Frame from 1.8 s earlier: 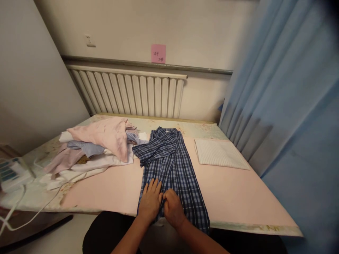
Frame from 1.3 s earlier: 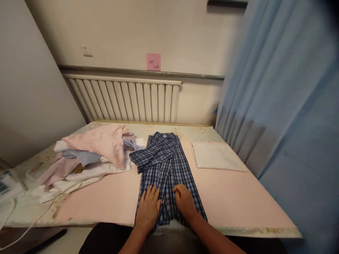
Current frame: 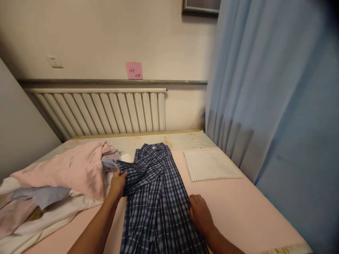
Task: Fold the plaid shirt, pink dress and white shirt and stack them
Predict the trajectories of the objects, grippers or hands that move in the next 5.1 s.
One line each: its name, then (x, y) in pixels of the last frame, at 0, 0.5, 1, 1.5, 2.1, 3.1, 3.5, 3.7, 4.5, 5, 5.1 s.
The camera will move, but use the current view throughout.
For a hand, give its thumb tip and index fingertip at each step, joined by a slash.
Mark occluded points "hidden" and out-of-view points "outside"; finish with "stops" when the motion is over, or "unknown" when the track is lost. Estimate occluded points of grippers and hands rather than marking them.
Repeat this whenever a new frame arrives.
blue plaid shirt: (157, 197) (158, 198) (159, 196) (160, 195) (159, 201) stops
left hand: (127, 172)/(127, 169) (158, 202)/(162, 196) (151, 184)/(153, 175) (152, 182)/(155, 181) (168, 248)/(170, 242) (169, 226)/(168, 210) (173, 226)/(171, 210) stops

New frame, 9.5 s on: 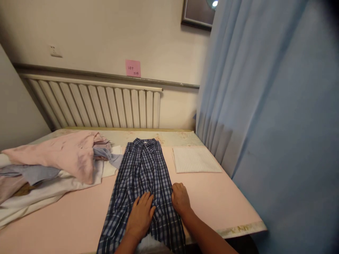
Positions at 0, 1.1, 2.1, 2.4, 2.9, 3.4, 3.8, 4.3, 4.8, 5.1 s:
left hand: (153, 206)/(154, 195) (153, 206)/(154, 195) (154, 206)/(154, 195) (154, 206)/(154, 195) (154, 206)/(154, 195) (153, 206)/(154, 195) (154, 206)/(154, 195) (153, 204)/(154, 196) (144, 182)/(142, 175) (143, 182)/(141, 175)

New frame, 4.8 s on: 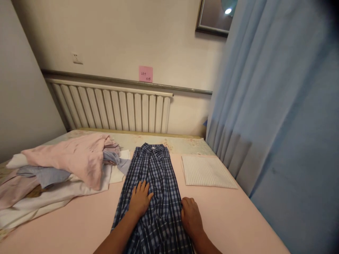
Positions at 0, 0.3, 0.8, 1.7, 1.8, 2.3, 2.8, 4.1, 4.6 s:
left hand: (152, 192)/(150, 183) (151, 191)/(149, 183) (164, 194)/(163, 183) (164, 186)/(167, 186) (166, 184)/(167, 184) (163, 193)/(163, 185) (156, 207)/(156, 194) (148, 218)/(149, 206) (148, 218)/(149, 206)

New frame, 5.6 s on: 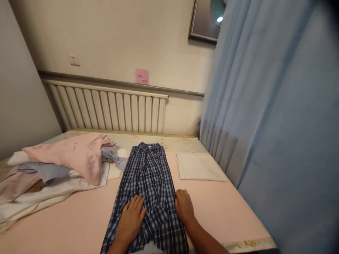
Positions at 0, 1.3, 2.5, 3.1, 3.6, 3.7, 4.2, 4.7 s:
blue plaid shirt: (147, 191) (147, 192) (147, 194) (146, 198) (144, 200) stops
left hand: (145, 209)/(145, 199) (145, 209)/(145, 199) (109, 237)/(107, 230) outside outside outside outside outside
right hand: (181, 200)/(176, 200) (181, 199)/(175, 199) (184, 220)/(183, 227) (179, 232)/(181, 240) (176, 251)/outside (177, 251)/(173, 253) outside outside/(188, 245)

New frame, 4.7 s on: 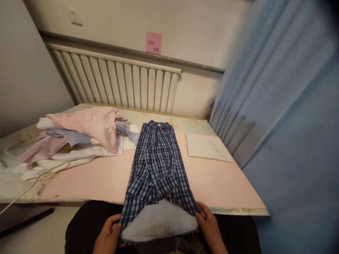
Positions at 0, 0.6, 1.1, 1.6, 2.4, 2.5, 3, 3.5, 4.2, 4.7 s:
blue plaid shirt: (158, 169) (159, 170) (162, 178) (161, 171) (159, 155) stops
right hand: (195, 212)/(194, 203) (199, 214)/(196, 215) (216, 220)/(214, 225) (211, 188)/(209, 189) (165, 169)/(161, 161) (163, 173)/(161, 164) (171, 172)/(172, 163) (179, 176)/(180, 167) (193, 172)/(191, 167) (191, 172)/(189, 168)

